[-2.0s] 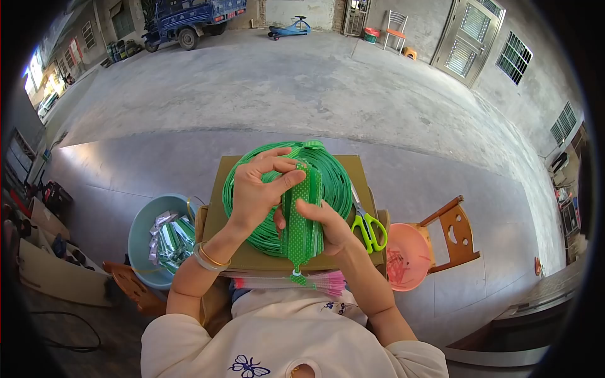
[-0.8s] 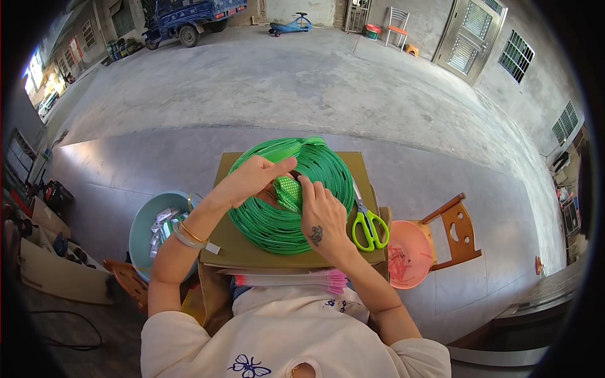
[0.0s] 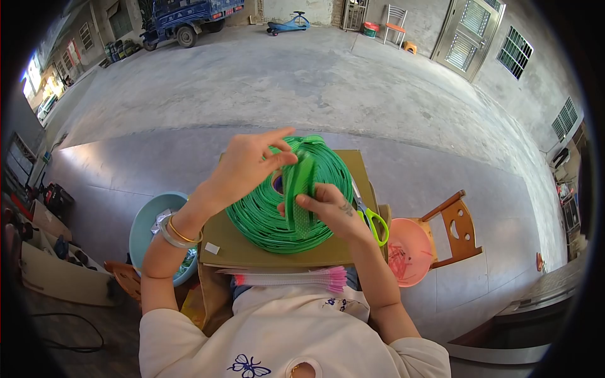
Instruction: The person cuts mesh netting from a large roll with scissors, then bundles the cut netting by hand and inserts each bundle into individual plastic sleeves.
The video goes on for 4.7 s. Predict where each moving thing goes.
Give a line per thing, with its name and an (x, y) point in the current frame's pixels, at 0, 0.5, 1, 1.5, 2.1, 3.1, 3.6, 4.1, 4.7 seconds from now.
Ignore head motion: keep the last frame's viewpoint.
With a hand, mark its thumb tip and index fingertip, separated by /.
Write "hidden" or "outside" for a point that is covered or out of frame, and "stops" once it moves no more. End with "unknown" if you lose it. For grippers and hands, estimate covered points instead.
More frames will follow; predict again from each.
folded green dotted mesh bundle: (300, 197) (318, 193) (325, 190) (344, 178) (308, 189) (316, 186) (332, 183) (330, 202) (357, 171)
clear plastic sleeve with white header: hidden hidden hidden hidden hidden hidden (282, 276) (272, 195) (320, 185)
left hand: (287, 157)/(296, 140) (292, 224)/(308, 221) (302, 212)/(303, 210) (311, 213)/(312, 197) (293, 197)/(293, 151) (280, 197)/(284, 187) (285, 284)/(291, 278) (261, 175)/(267, 174) (277, 221)/(295, 202)
right hand: (298, 198)/(287, 192) (326, 180)/(305, 176) (336, 178)/(315, 172) (337, 181)/(324, 175) (312, 199)/(302, 197) (318, 198)/(314, 208) (329, 192)/(321, 202) (332, 205)/(317, 211) (355, 170)/(342, 173)

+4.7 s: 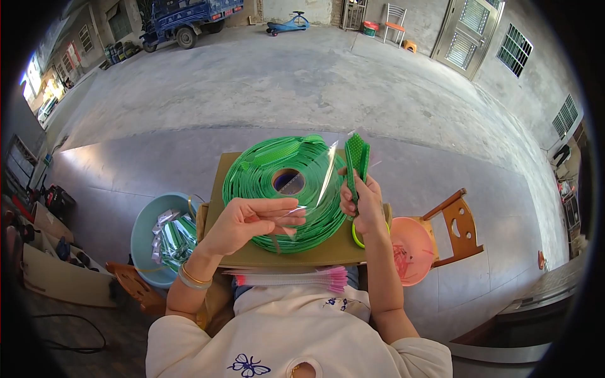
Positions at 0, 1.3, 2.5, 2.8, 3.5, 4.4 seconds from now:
folded green dotted mesh bundle: (356, 170) (297, 205) (281, 186) (275, 191) (263, 190) (274, 180)
clear plastic sleeve with white header: (320, 184) (266, 167) (262, 166) (263, 177) (259, 186) (272, 180)
left hand: (277, 220)/(295, 201) (279, 205)/(303, 193) (275, 205)/(289, 194) (278, 208)/(289, 195) (289, 228)/(291, 188) (263, 191)/(256, 171)
right hand: (355, 169)/(341, 173) (295, 205)/(289, 219) (299, 201)/(291, 200) (299, 218)/(298, 203) (277, 224)/(279, 197) (286, 214)/(288, 209)

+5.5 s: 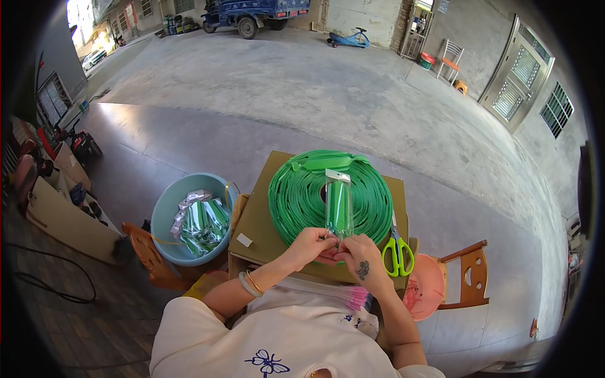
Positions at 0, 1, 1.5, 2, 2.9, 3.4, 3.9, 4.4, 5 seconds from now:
clear plastic sleeve with white header: (338, 205) (335, 212) (333, 212) (335, 214) (331, 216) (333, 215) (338, 217) stops
left hand: (334, 240)/(338, 244) (317, 232)/(323, 230) (315, 237)/(322, 227) (322, 235)/(322, 232) (327, 237)/(332, 228) (328, 239)/(334, 231) (330, 239)/(336, 231) stops
right hand: (339, 256)/(344, 252) (397, 282)/(397, 284) (411, 281)/(412, 284) (421, 272)/(418, 277) (453, 261)/(452, 259) (462, 261)/(459, 257) (436, 274)/(434, 268) (421, 284)/(419, 282) (431, 270)/(432, 264)

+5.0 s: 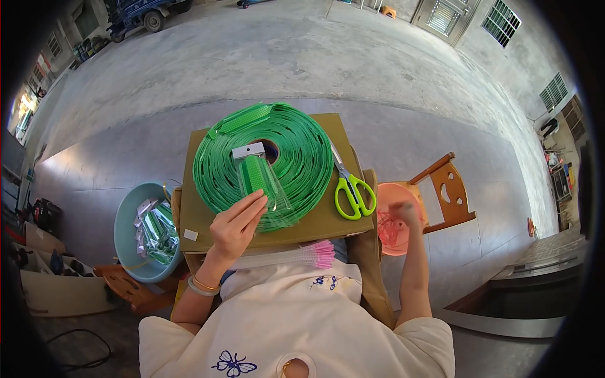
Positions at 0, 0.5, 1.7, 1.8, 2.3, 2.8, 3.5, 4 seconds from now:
folded green dotted mesh bundle: (254, 179) (256, 178) (266, 185) (265, 187) (266, 188) (265, 194) stops
clear plastic sleeve with white header: (258, 182) (259, 182) (266, 188) (265, 187) (266, 190) (265, 192) stops
left hand: (261, 207)/(262, 197) (260, 207)/(262, 197) (265, 222)/(270, 212) (267, 224)/(272, 215) (270, 228)/(264, 225) (261, 229)/(257, 233) (261, 229)/(257, 234) (263, 233)/(257, 235)
right hand: (401, 198)/(400, 191) (441, 174)/(441, 161) (286, 221)/(283, 214) (288, 223)/(286, 217) (293, 223)/(296, 220) (284, 222)/(291, 226) (287, 222)/(292, 222) (284, 216)/(292, 214)

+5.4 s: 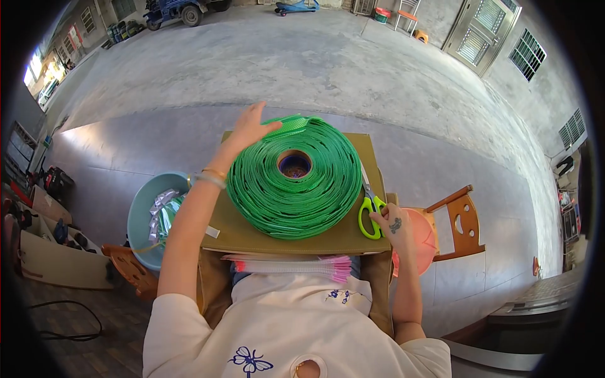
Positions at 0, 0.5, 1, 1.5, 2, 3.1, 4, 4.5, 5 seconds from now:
scissors with lime green handles: (371, 203) (369, 201) (370, 202) (370, 202) (369, 203) (370, 203) (362, 215) (351, 229) (340, 231)
long green dotted mesh strip: (288, 124) (299, 94) (164, 148) (199, 186) (217, 201) (216, 252) (247, 195) (270, 212) (275, 215)
left hand: (276, 127)/(263, 107) (290, 76)/(293, 80) (131, 103)/(126, 97) (196, 196)/(185, 166) (258, 246)/(255, 238) (294, 251)/(287, 247) (284, 157)/(284, 164) (299, 187)/(300, 189) (300, 191)/(303, 192)
right hand: (373, 216)/(385, 217) (368, 217)/(385, 212) (370, 216)/(384, 212) (368, 216)/(385, 212) (369, 217)/(385, 211) (369, 217)/(385, 211) (398, 239)/(362, 250) (384, 246)/(345, 262) (366, 251)/(337, 257)

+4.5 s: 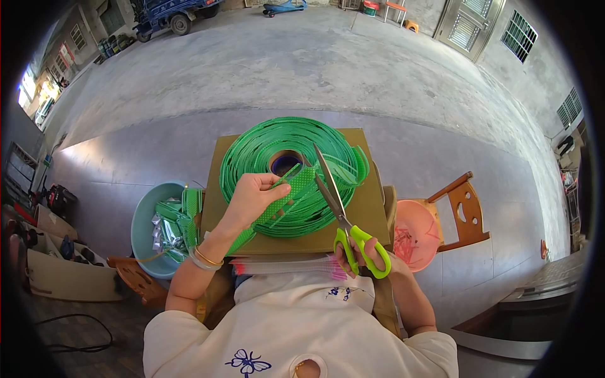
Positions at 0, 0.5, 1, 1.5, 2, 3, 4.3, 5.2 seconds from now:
scissors with lime green handles: (345, 225) (334, 228) (334, 228) (335, 227) (392, 189) (369, 214) stops
long green dotted mesh strip: (260, 214) (265, 217) (264, 217) (264, 216) (199, 213) (313, 139) (282, 166) (306, 150)
left hand: (288, 186)/(290, 188) (289, 191)/(292, 192) (289, 191)/(292, 193) (288, 191)/(291, 192) (207, 190)/(208, 191) (314, 159)/(319, 147) (328, 133)/(333, 129) (247, 206)/(255, 196)
right hand: (377, 241)/(341, 259) (358, 248)/(332, 254) (355, 246)/(336, 259) (343, 245)/(346, 258) (389, 208)/(396, 206) (411, 72)/(401, 80) (328, 163)/(294, 104) (416, 88)/(407, 81)

